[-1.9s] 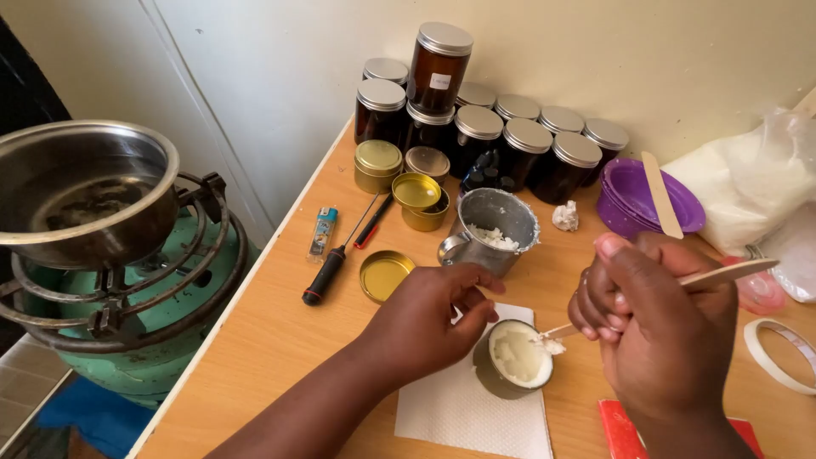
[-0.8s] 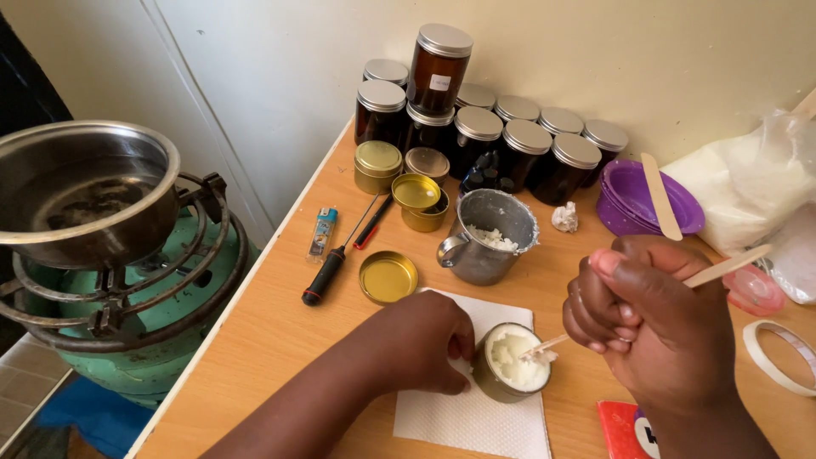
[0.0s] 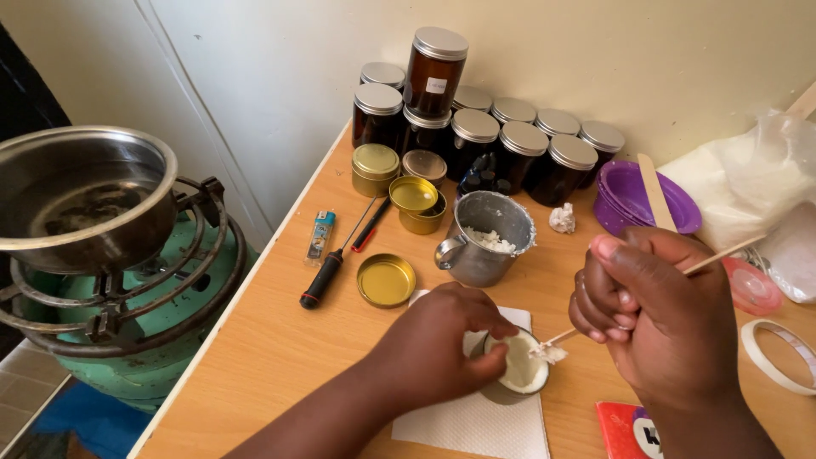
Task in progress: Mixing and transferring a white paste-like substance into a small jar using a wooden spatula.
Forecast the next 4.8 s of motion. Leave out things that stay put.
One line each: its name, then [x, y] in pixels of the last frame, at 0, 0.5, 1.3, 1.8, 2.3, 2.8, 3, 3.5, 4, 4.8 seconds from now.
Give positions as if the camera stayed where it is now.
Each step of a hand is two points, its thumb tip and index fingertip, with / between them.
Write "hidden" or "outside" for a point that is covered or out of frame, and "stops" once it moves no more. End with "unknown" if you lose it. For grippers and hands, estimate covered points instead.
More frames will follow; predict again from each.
wooden spatula: [648, 292] [645, 292] [621, 308] [610, 300] [619, 341] [625, 368] [611, 372] [622, 346] [617, 309] [625, 337]
small round tin of white paste: [511, 365] [511, 365] [504, 339] [494, 320] [491, 316] [496, 327] [495, 324] [497, 328] [494, 322] [487, 307]
left hand: [502, 350]/[515, 337] [518, 415]/[508, 291] [496, 378]/[504, 310] [490, 358]/[485, 297] [488, 356]/[490, 289] [484, 359]/[499, 294] [486, 353]/[499, 291] [487, 345]/[502, 294] [498, 343]/[499, 290] [480, 342]/[487, 274]
right hand: [603, 247]/[637, 302] [607, 233]/[630, 301] [623, 277]/[598, 320] [580, 299]/[557, 292] [586, 344]/[554, 328] [558, 347]/[553, 319] [548, 349]/[532, 340] [576, 328]/[551, 324] [595, 296]/[559, 306] [582, 317]/[551, 312]

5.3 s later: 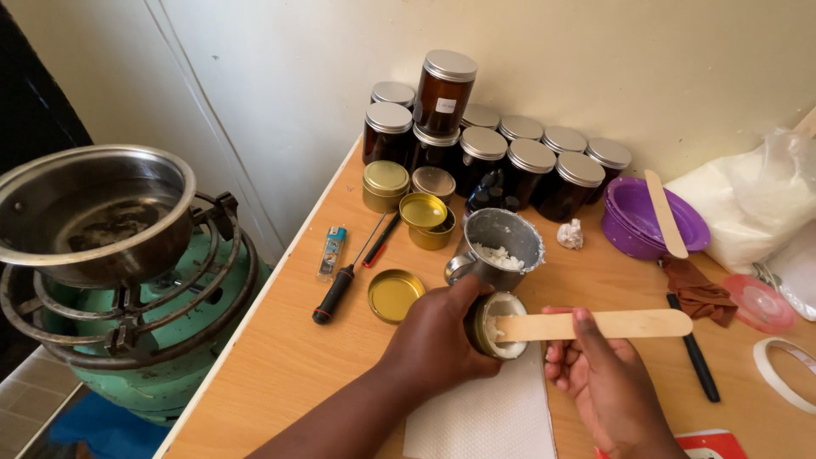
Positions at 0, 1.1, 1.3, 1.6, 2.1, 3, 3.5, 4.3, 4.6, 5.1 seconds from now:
wooden spatula: [593, 325] [642, 402] [644, 396] [643, 371] [630, 334] [599, 320] [615, 317] [597, 317] [595, 318] [573, 317]
small round tin of white paste: [497, 325] [501, 326] [500, 325] [501, 325] [506, 336] [500, 315] [506, 321] [514, 368] stops
left hand: [494, 367]/[493, 294] [502, 353]/[503, 288] [506, 353]/[502, 288] [508, 358]/[501, 290] [510, 374]/[508, 299] [504, 348]/[495, 283] [515, 350]/[507, 284] [486, 287]/[462, 274] [487, 291]/[470, 272] [490, 295]/[456, 308]
right hand: [583, 311]/[542, 311] [592, 366]/[579, 349] [590, 360]/[579, 342] [595, 345]/[574, 328] [605, 323]/[558, 315] [608, 306]/[572, 303] [630, 301]/[599, 297] [583, 317]/[570, 286] [590, 315]/[566, 288] [557, 314]/[548, 283]

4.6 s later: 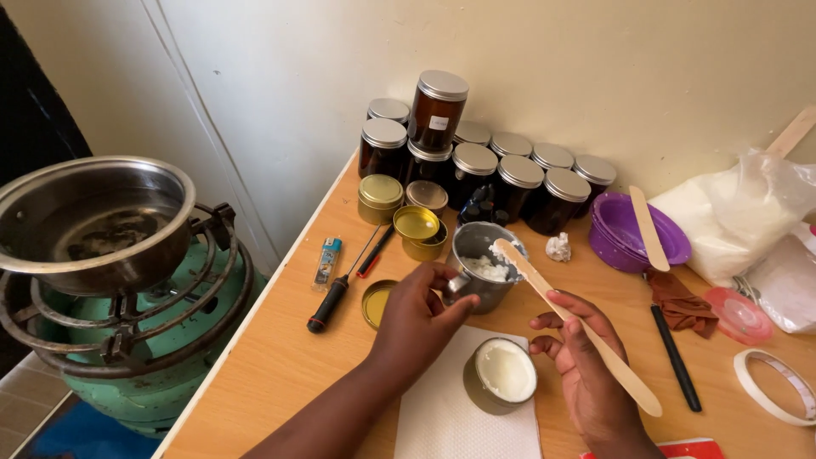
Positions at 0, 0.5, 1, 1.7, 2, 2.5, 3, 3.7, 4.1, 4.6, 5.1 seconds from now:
wooden spatula: [578, 326] [558, 326] [578, 336] [620, 336] [633, 338] [636, 307] [645, 320] [557, 299] [542, 300] [586, 307] [632, 299]
left hand: [475, 300]/[459, 281] [478, 303]/[445, 316] [476, 298]/[435, 318] [475, 299]/[435, 318] [475, 298]/[438, 315] [472, 297]/[441, 321] [472, 297]/[441, 319] [473, 298]/[441, 322] [473, 298]/[442, 322] [471, 296]/[430, 320] [472, 296]/[448, 318]
right hand: [573, 323]/[551, 298] [542, 322]/[533, 293] [553, 330]/[540, 312] [597, 332]/[576, 322] [610, 331]/[587, 322] [631, 300]/[622, 330] [677, 311]/[613, 288] [577, 306]/[567, 288] [558, 308]/[548, 290] [602, 316]/[588, 298] [658, 291]/[640, 286]

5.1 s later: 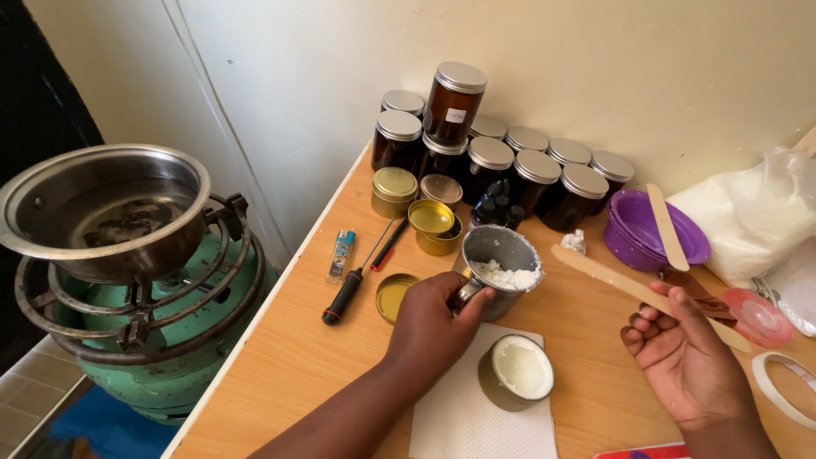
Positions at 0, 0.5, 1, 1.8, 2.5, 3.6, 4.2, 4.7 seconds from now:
wooden spatula: [650, 298] [700, 315] [691, 332] [682, 366] [615, 328] [661, 330] [666, 288] [609, 346]
metal pitcher with handle: [497, 269] [513, 274] [518, 280] [523, 281] [510, 270] [501, 264] stops
left hand: [488, 292]/[463, 314] [500, 293]/[467, 321] [507, 301]/[474, 326] [516, 310]/[482, 334] [492, 290]/[459, 320] [476, 279]/[451, 252] [508, 416]/[517, 334] [506, 427]/[510, 314]
right hand: [677, 291]/[659, 286] [721, 316]/[733, 297] [715, 326]/[718, 303] [672, 345]/[629, 342] [615, 333]/[588, 319] [711, 294]/[684, 337] [736, 272]/[667, 273] [661, 294]/[618, 314]

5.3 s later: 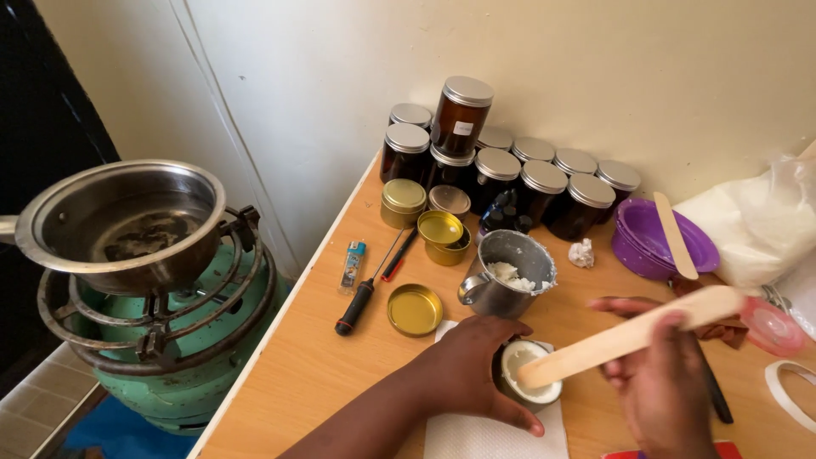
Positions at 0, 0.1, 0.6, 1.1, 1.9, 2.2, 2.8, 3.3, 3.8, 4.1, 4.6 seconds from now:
wooden spatula: [631, 337] [608, 334] [598, 341] [596, 338] [594, 337] [595, 336] [596, 338] [596, 340] [637, 339] [657, 372] [583, 408]
left hand: [534, 435]/[527, 329] [536, 434]/[527, 331] [548, 423]/[529, 330] [541, 350]/[523, 322] [537, 342]/[523, 329] [535, 341]/[521, 332] [534, 339]/[525, 342] [537, 444]/[526, 333] [530, 427]/[527, 356] [527, 423]/[525, 360] [524, 424]/[532, 358]
right hand: [676, 311]/[618, 310] [635, 311]/[577, 307] [735, 324]/[652, 306] [652, 281]/[645, 279] [573, 261]/[585, 258] [590, 269]/[598, 261] [762, 297]/[667, 256] [627, 318]/[607, 313] [619, 324]/[611, 332] [621, 371]/[616, 352] [563, 412]/[561, 372]

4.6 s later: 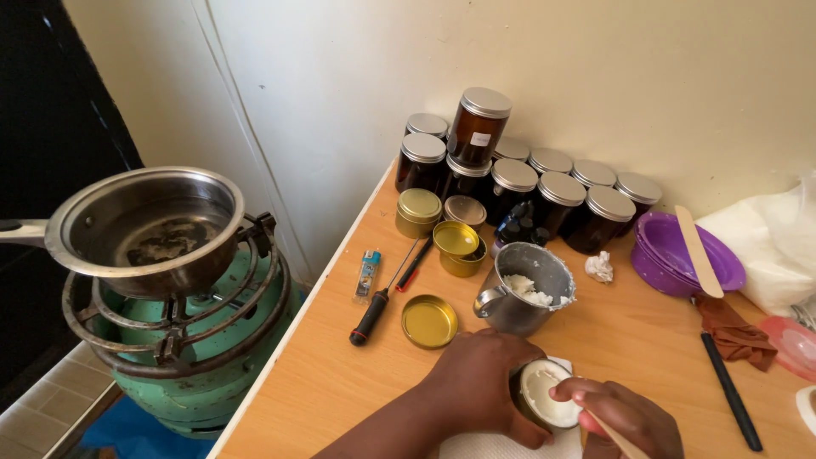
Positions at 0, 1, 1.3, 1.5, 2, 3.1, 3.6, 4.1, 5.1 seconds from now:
wooden spatula: [604, 430] [636, 359] [636, 347] [635, 343] [690, 411] [602, 447] [630, 430] [630, 375] [668, 349]
left hand: [542, 444]/[549, 374] [544, 441]/[537, 383] [545, 443]/[540, 382] [545, 442]/[543, 377] [541, 455]/[544, 346] [534, 441]/[544, 376] [533, 446]/[541, 382] [532, 444]/[540, 379] [539, 450]/[546, 374]
right hand: [583, 433]/[581, 392] [612, 363]/[609, 366] [616, 347]/[608, 354] [622, 336]/[613, 343] [652, 391]/[644, 383] [587, 425]/[573, 404] [590, 414]/[582, 399] [604, 375]/[593, 371] [657, 342]/[642, 346]

